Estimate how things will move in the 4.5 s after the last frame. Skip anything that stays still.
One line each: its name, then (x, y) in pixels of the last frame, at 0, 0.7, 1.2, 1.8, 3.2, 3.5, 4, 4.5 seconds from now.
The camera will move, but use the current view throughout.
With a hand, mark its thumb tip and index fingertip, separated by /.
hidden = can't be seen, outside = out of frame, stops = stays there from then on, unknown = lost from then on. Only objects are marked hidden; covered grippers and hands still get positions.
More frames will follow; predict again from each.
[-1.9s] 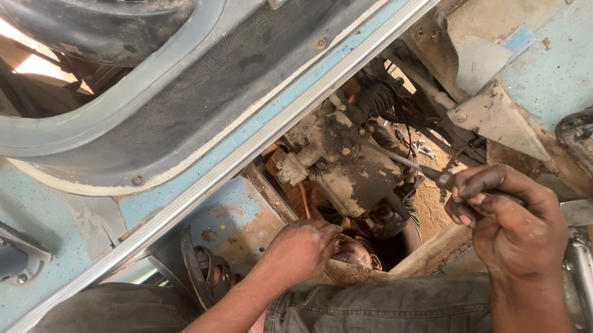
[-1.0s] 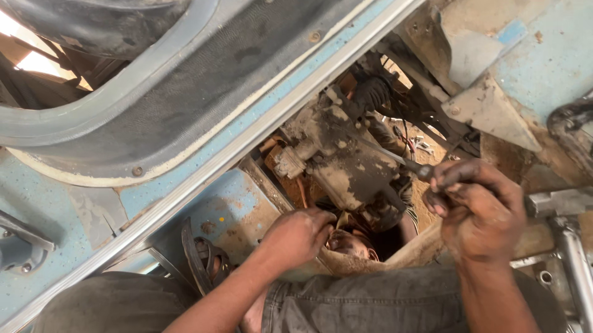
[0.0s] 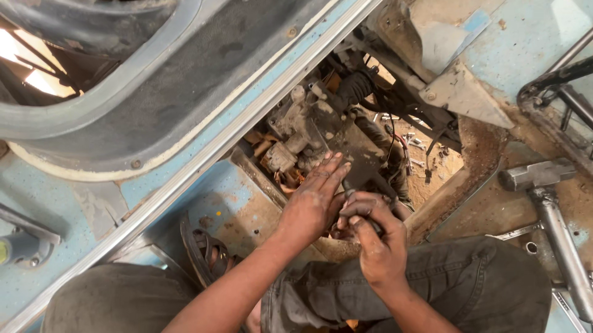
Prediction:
long screwdriver with dark handle: (343, 181) (341, 179) (336, 179) (346, 194) (342, 187) (341, 191) stops
left hand: (346, 199)/(345, 168) (344, 202)/(347, 175) (338, 200)/(340, 171) (346, 208)/(345, 181) (343, 204)/(343, 173) (341, 209)/(343, 175) (342, 210)/(342, 178) (344, 213)/(341, 179)
right hand: (356, 222)/(347, 221) (367, 237)/(352, 230) (354, 238)/(348, 237) (368, 219)/(351, 209) (357, 212)/(343, 197) (355, 214)/(343, 198) (361, 225)/(346, 201) (353, 229)/(346, 203)

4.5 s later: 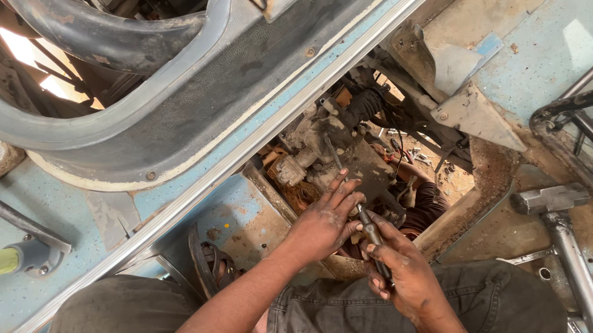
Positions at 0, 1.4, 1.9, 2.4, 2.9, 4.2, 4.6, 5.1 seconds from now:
right hand: (371, 246)/(363, 218) (359, 239)/(365, 220) (357, 240)/(365, 220) (356, 240)/(363, 219) (355, 240)/(362, 221) (356, 243)/(364, 222) (356, 242)/(363, 222) (358, 254)/(366, 220)

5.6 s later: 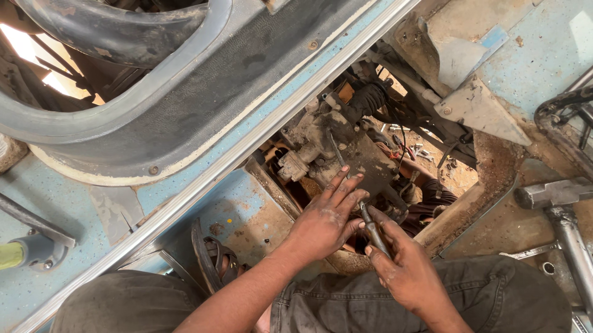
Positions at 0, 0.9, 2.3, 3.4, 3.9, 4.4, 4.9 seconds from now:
left hand: (364, 225)/(363, 192) (361, 227)/(359, 194) (360, 230)/(362, 186) (356, 228)/(358, 189) (351, 226)/(357, 190) stops
right hand: (366, 249)/(370, 210) (357, 242)/(366, 210) (360, 240)/(364, 212) (352, 244)/(361, 215) stops

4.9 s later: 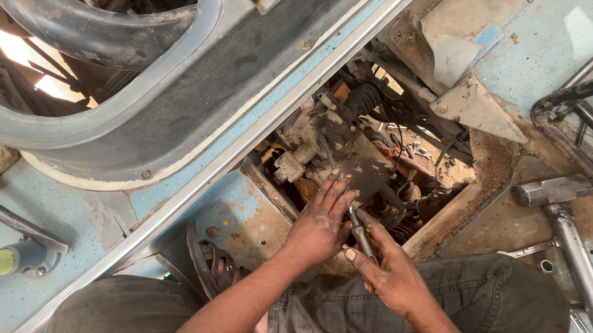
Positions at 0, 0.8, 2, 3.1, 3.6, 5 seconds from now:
left hand: (347, 225)/(353, 192) (355, 227)/(352, 188) (357, 226)/(347, 186) (354, 223)/(347, 182) (360, 223)/(347, 184) (366, 230)/(351, 189)
right hand: (345, 247)/(356, 214) (355, 246)/(348, 234) (351, 235)/(339, 231) (355, 231)/(342, 229) (357, 234)/(345, 233) (359, 240)/(346, 236)

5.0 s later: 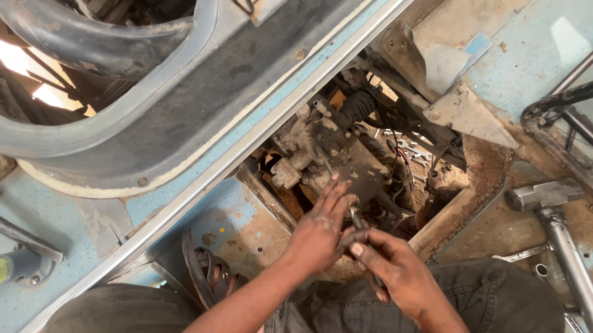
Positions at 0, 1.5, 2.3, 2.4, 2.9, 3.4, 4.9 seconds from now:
long screwdriver with dark handle: (352, 212) (348, 207) (357, 198) (355, 196) (352, 196) (357, 198) (353, 195)
left hand: (362, 234)/(347, 193) (357, 224)/(347, 183) (352, 231)/(356, 179) (352, 231)/(358, 179) (352, 227)/(354, 173) (352, 235)/(358, 180) (354, 222)/(353, 177)
right hand: (355, 244)/(343, 240) (353, 235)/(341, 238) (357, 229)/(347, 230) (358, 230)/(349, 231) (356, 228)/(345, 228) (365, 228)/(350, 228) (363, 226)/(351, 230)

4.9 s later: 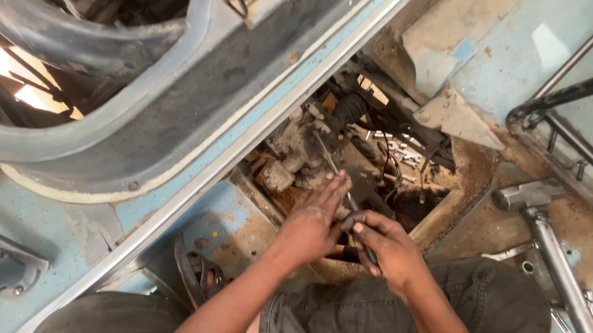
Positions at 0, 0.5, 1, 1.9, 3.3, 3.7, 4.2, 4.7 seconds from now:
long screwdriver with dark handle: (348, 195) (350, 198) (343, 195) (345, 195) (360, 188) (360, 189) (356, 185) (356, 184)
small dark mobile phone: hidden hidden hidden hidden (337, 216) (337, 238) stops
left hand: (351, 222)/(348, 177) (346, 228)/(347, 179) (324, 211)/(323, 194) (85, 146)/(72, 131) (323, 228)/(334, 211) (329, 233)/(330, 229) (347, 234)/(338, 228) (350, 233)/(340, 227)
right hand: (359, 225)/(347, 229) (359, 229)/(345, 234) (351, 226)/(340, 229) (346, 232)/(344, 234) (358, 223)/(354, 221) (362, 217)/(356, 220) (359, 216)/(353, 218) (357, 217)/(351, 216)

